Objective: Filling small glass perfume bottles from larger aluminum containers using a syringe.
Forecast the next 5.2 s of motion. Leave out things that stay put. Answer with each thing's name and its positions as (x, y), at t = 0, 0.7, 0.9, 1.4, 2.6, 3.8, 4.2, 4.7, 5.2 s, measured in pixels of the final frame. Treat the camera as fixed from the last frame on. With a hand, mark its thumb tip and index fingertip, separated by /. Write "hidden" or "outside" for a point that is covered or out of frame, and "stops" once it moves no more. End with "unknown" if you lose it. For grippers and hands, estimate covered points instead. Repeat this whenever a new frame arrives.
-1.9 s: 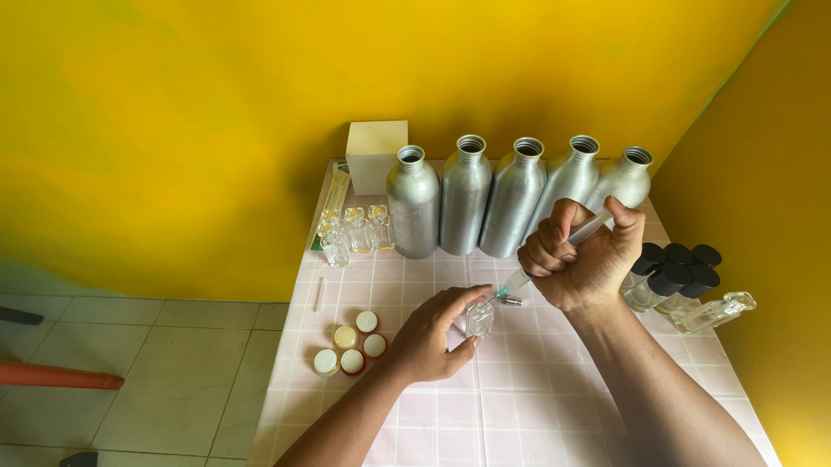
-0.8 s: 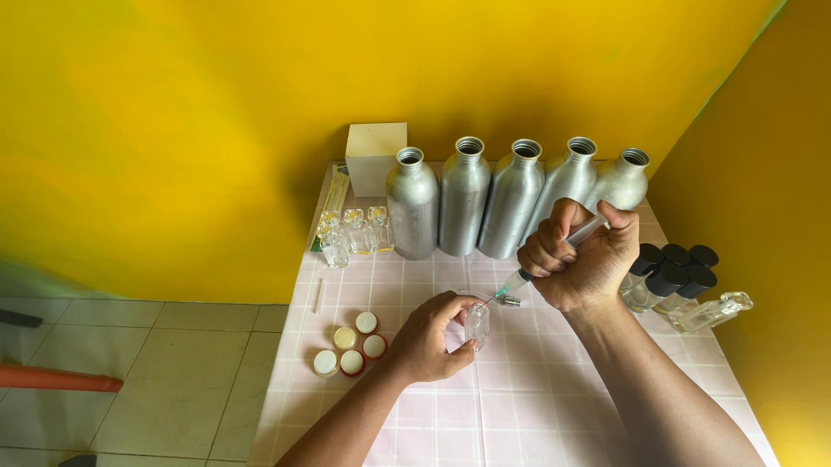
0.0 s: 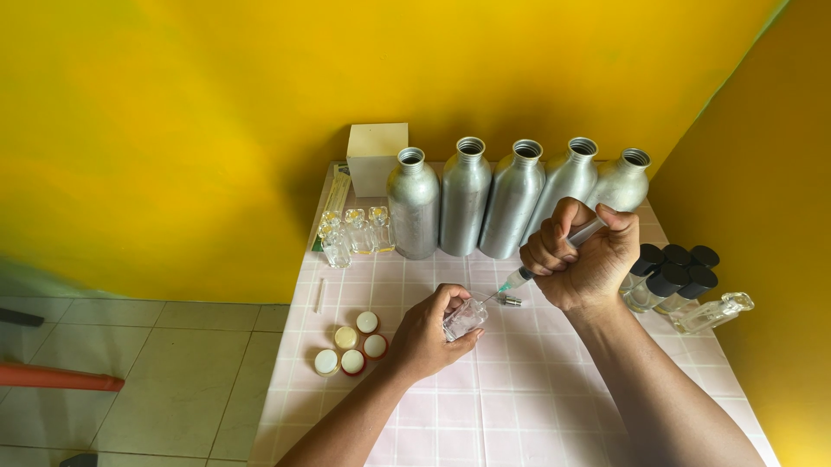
clear plastic syringe with green needle hub: (552, 253) (550, 254) (551, 259) (549, 262) (544, 267) (542, 265) (588, 230) (649, 215) (663, 200)
left hand: (475, 337)/(466, 298) (480, 346)/(466, 308) (473, 347)/(467, 315) (479, 352)/(465, 312) (477, 335)/(470, 305) (478, 336)/(482, 302) (470, 326)/(474, 291) (477, 330)/(466, 280) (469, 324)/(456, 270)
right hand: (611, 209)/(572, 232) (602, 213)/(564, 233) (603, 212)/(564, 230) (593, 222)/(549, 220) (584, 238)/(535, 199) (575, 240)/(538, 204) (657, 207)/(618, 201) (730, 192)/(700, 175) (734, 177)/(708, 152)

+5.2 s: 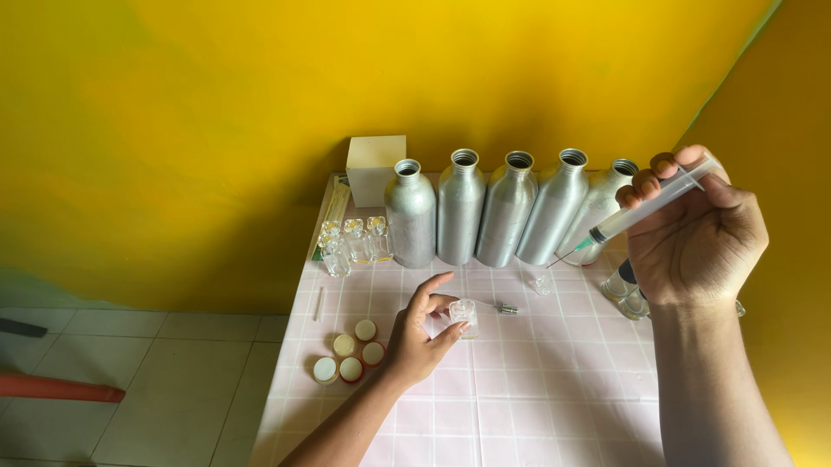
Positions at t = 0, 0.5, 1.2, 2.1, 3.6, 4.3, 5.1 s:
clear plastic syringe with green needle hub: (648, 205) (660, 199) (658, 204) (655, 205) (672, 198) stops
right hand: (715, 182)/(689, 159) (732, 172)/(707, 151) (726, 175)/(698, 148) (719, 174)/(691, 150) (729, 166)/(704, 144) stops

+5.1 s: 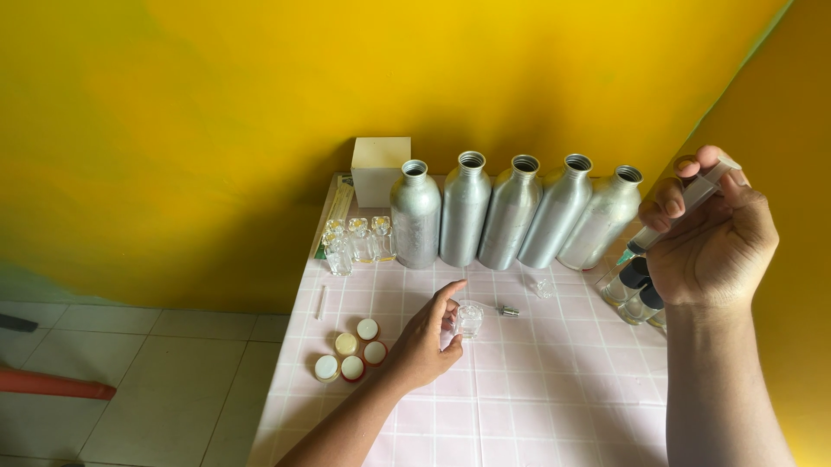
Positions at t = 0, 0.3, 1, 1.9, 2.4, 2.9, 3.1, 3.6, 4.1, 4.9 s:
clear plastic syringe with green needle hub: (678, 209) (677, 207) (618, 84) (588, 143) (590, 143) (590, 142) (590, 144) (587, 145) (589, 144) (592, 135)
right hand: (733, 179)/(711, 155) (733, 178)/(712, 156) (645, 40)/(625, 31) (599, 113)/(581, 115) (600, 108)/(586, 110) (599, 108)/(585, 109) (600, 108)/(584, 108) (596, 106)/(584, 108) (600, 104)/(587, 106) (605, 92)/(590, 99)

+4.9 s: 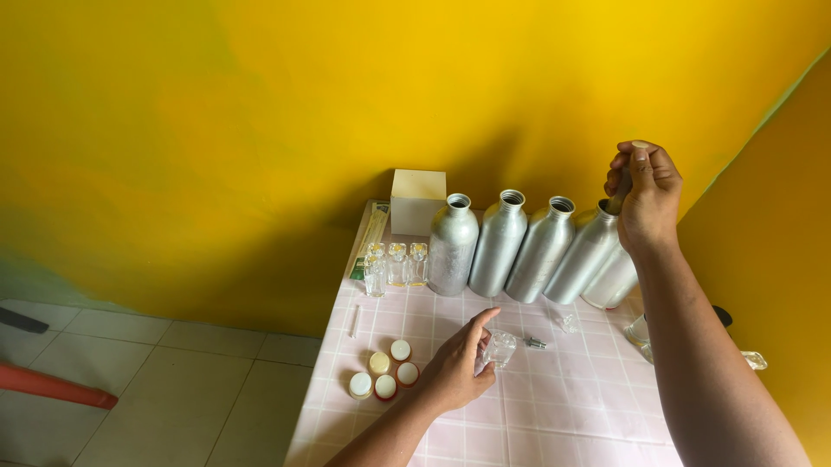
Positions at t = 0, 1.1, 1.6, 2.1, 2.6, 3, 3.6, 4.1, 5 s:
clear plastic syringe with green needle hub: (625, 184) (627, 184) (629, 184) (642, 169) (632, 177) (635, 174) (638, 175) (635, 172) (598, 260)
right hand: (638, 148)/(624, 152) (643, 146)/(624, 150) (644, 144)/(625, 147) (674, 127)/(654, 130) (650, 137)/(630, 144) (654, 135)/(632, 139) (661, 134)/(636, 133) (659, 130)/(632, 130) (688, 221)/(615, 235)

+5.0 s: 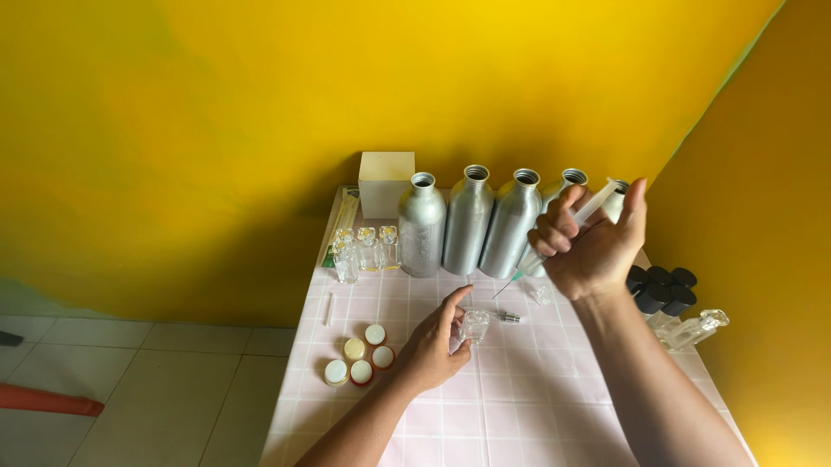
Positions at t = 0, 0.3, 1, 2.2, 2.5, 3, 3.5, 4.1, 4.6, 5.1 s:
clear plastic syringe with green needle hub: (564, 230) (546, 252) (543, 262) (543, 266) stops
left hand: (465, 345)/(467, 289) (465, 345)/(467, 288) (468, 345)/(480, 312) (480, 351)/(465, 312) (476, 352)/(486, 310) (476, 346)/(466, 316) (478, 347)/(459, 313) (473, 344)/(458, 325) (480, 346)/(472, 315) (479, 348)/(464, 312)
right hand: (649, 183)/(577, 203) (620, 200)/(559, 233) (595, 218)/(557, 254) (598, 221)/(562, 255) (594, 222)/(561, 256) (590, 224)/(561, 257) (591, 226)/(561, 255) (589, 230)/(561, 255) (586, 230)/(561, 256) (589, 233)/(558, 247)

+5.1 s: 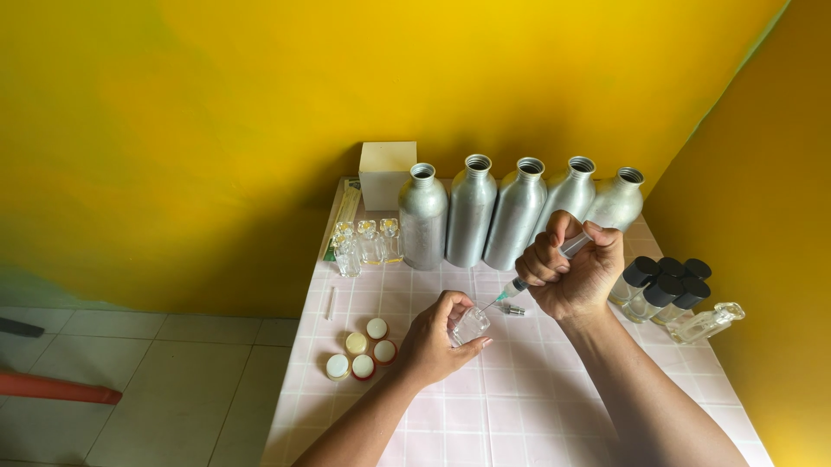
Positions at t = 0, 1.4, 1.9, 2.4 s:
right hand: (598, 227)/(566, 241) (585, 230)/(562, 244) stops

